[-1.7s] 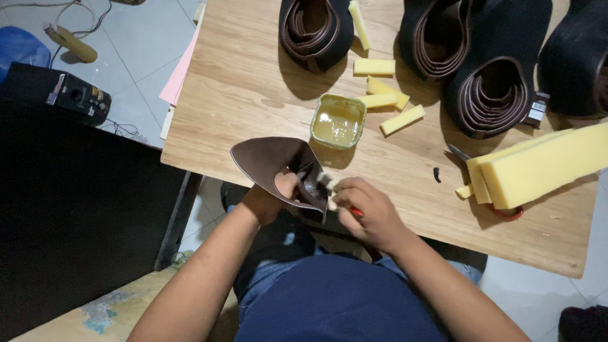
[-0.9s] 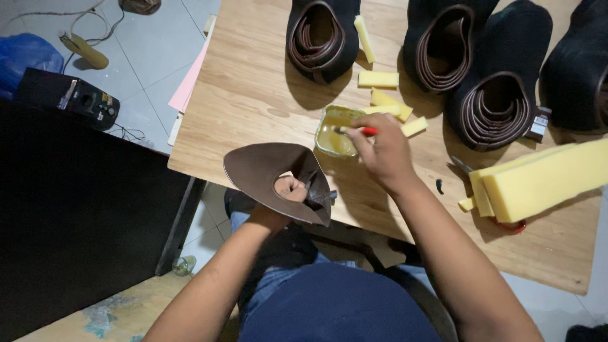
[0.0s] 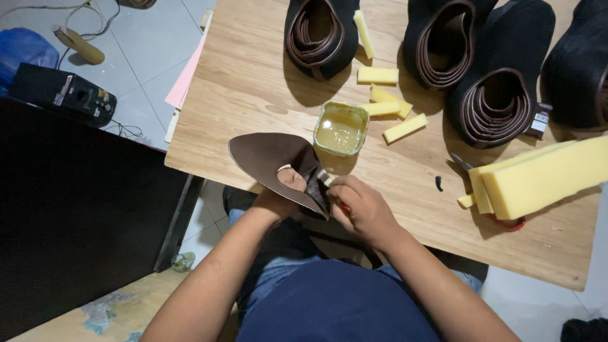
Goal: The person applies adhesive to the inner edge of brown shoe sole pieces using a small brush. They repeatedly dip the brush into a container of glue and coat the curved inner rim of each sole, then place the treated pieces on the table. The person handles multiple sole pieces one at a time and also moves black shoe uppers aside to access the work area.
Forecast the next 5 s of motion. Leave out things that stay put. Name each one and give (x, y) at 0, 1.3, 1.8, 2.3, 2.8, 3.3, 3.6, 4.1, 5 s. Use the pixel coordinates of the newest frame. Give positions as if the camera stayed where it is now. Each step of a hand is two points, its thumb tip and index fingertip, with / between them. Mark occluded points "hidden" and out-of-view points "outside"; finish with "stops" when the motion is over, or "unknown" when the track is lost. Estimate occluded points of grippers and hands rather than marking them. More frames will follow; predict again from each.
small brush with red-tipped handle: (334, 192) (340, 197) (334, 206) (333, 215) (341, 227) (345, 201) (356, 201) (360, 195) (345, 192)
brown-lined shoe upper: (280, 171) (274, 199) (268, 198) (267, 201) (269, 205) (266, 198) (271, 185) (269, 180) (284, 183)
left hand: (303, 179)/(298, 192) (296, 191)/(301, 197) (295, 189)/(305, 186) (295, 190)/(309, 175) (301, 185)/(313, 178) (295, 188)/(311, 175) (297, 185)/(309, 174) (293, 187)/(300, 188) (309, 190)/(306, 194)
right hand: (331, 206)/(332, 193) (338, 207)/(335, 194) (345, 219)/(333, 210) (334, 223)/(331, 216) (346, 232)/(344, 228) (347, 201)/(344, 201) (363, 197)/(362, 197) (362, 203)/(361, 194) (348, 196)/(344, 184)

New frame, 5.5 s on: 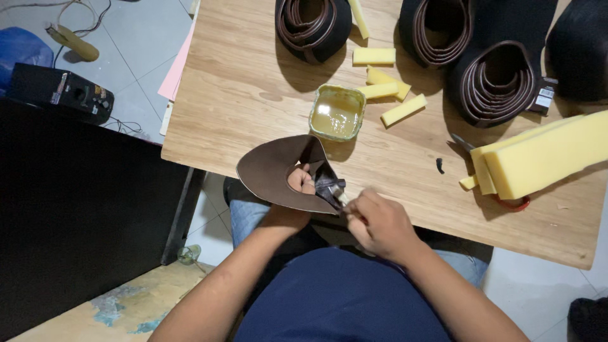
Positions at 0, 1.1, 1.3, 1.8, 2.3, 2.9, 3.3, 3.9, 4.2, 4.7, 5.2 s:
small brush with red-tipped handle: (346, 201) (368, 176) (392, 173) stops
brown-lined shoe upper: (288, 174) (282, 169) (269, 179) (274, 191) (326, 191) outside outside outside stops
left hand: (312, 179)/(310, 181) (301, 178)/(301, 186) (294, 187)/(301, 186) (301, 199)/(304, 201) (339, 211)/(339, 215) (274, 124)/(268, 129) (283, 132)/(271, 133) (281, 131)/(268, 132) (279, 128)/(267, 127) (276, 123)/(265, 120) (271, 124)/(261, 126)
right hand: (352, 218)/(350, 211) (367, 187)/(368, 176) (401, 178)/(402, 171) (414, 172)/(421, 163) (360, 174)/(354, 168) outside outside (397, 14)/(400, 16) (408, 193)/(411, 192) (413, 210)/(420, 205) (408, 197)/(415, 197)

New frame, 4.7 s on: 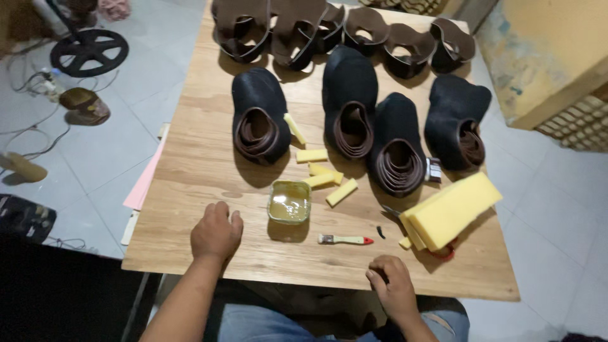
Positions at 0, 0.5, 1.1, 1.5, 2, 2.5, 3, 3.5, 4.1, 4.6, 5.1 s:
stack of black shoe uppers: (260, 117) (260, 117) (260, 117) (260, 117) (260, 118) (236, 134) (218, 213) (218, 212) (255, 116) (257, 118) (202, 152)
left hand: (238, 213)/(227, 212) (233, 214)/(223, 218) (221, 174)/(223, 189) (230, 141)/(241, 151) (243, 127)/(247, 143) (223, 163)/(216, 164) (198, 238)/(181, 233) (197, 237)/(183, 231) (242, 130)/(208, 142) (277, 166)/(254, 130) (209, 208)/(194, 179)
right hand: (370, 273)/(374, 268) (363, 262)/(368, 261) (356, 256)/(363, 258) (355, 256)/(362, 257) (358, 256)/(365, 257) stops

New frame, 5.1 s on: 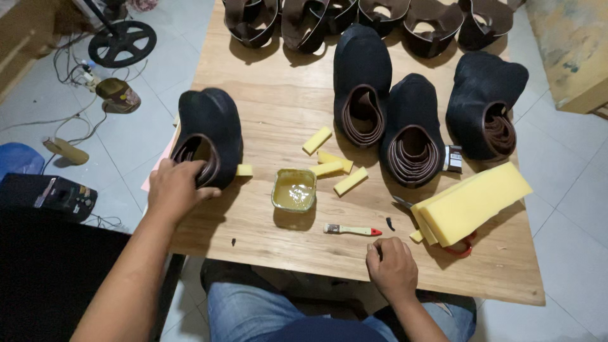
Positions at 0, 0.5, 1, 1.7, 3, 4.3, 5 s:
stack of black shoe uppers: (207, 139) (203, 154) stops
small yellow foam strip: (243, 170) (243, 174) (254, 160) (312, 155) stops
single black shoe upper: hidden hidden hidden hidden hidden (443, 140) (372, 240)
left hand: (218, 194)/(204, 166) (240, 192)/(242, 175) (250, 171)/(251, 166) (302, 172)/(305, 152) (293, 235)/(284, 241) (296, 234)/(285, 240) (300, 236)/(289, 240)
right hand: (370, 247)/(378, 249) (371, 245)/(379, 248) (370, 246)/(377, 248) (369, 247)/(376, 248) (422, 232)/(429, 203) (394, 219)/(401, 211) (383, 331)/(385, 315)

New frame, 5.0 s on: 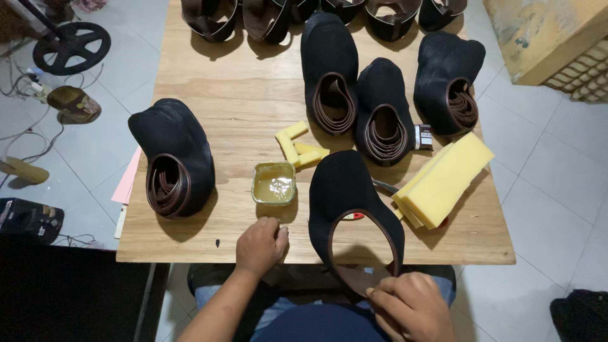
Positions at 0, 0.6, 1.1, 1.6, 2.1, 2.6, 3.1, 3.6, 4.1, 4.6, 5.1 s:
single black shoe upper: (353, 220) (381, 152) (385, 125) (386, 111) stops
stack of black shoe uppers: (448, 83) (448, 83) (448, 83) (446, 79) (490, 77) (376, 194) (372, 195) (371, 190) stops
brown-lined shoe upper: hidden hidden hidden hidden hidden hidden hidden hidden (376, 199) (282, 256) (256, 267)
left hand: (285, 228)/(275, 234) (285, 229)/(276, 233) (285, 232)/(274, 235) (282, 234)/(272, 238) (284, 232)/(274, 233) (284, 230)/(273, 233) (284, 229)/(273, 233) (282, 230)/(271, 234) (283, 235)/(273, 232) (285, 245)/(305, 224) (285, 249)/(277, 242)
right hand: (374, 308)/(374, 293) (388, 238)/(389, 223) (394, 169)/(403, 155) (430, 129)/(446, 94) (448, 141)/(481, 128) (361, 263)/(361, 238) (364, 271)/(378, 257) (376, 278)/(385, 268) (391, 274)/(397, 266) (366, 250)/(357, 238) (324, 262)/(321, 251)

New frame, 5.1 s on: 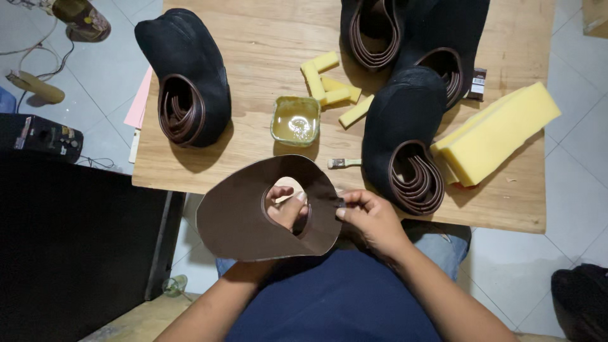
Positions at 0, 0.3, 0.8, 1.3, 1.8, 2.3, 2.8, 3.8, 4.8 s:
small brush with red-tipped handle: (351, 162) (351, 162) (351, 162) (332, 168) (323, 180) (319, 118) (312, 99) (295, 170) (311, 100)
brown-lined shoe upper: (270, 209) (274, 231) (261, 224) (250, 204) (247, 203) (248, 201) (252, 205) (256, 199) (250, 179)
left hand: (301, 194)/(293, 187) (332, 213)/(306, 198) (303, 212)/(300, 201) (271, 190)/(267, 167) (276, 182)/(269, 158) (279, 185)/(276, 159) (278, 186)/(277, 157) (277, 190)/(280, 162) (275, 186)/(282, 168)
right hand: (340, 211)/(338, 200) (338, 208)/(335, 209) (338, 189)/(336, 188) (341, 172)/(341, 165) (326, 185)/(328, 179) (327, 124)/(329, 111) (325, 114)/(324, 103) (305, 177)/(303, 168) (312, 106)/(316, 99)

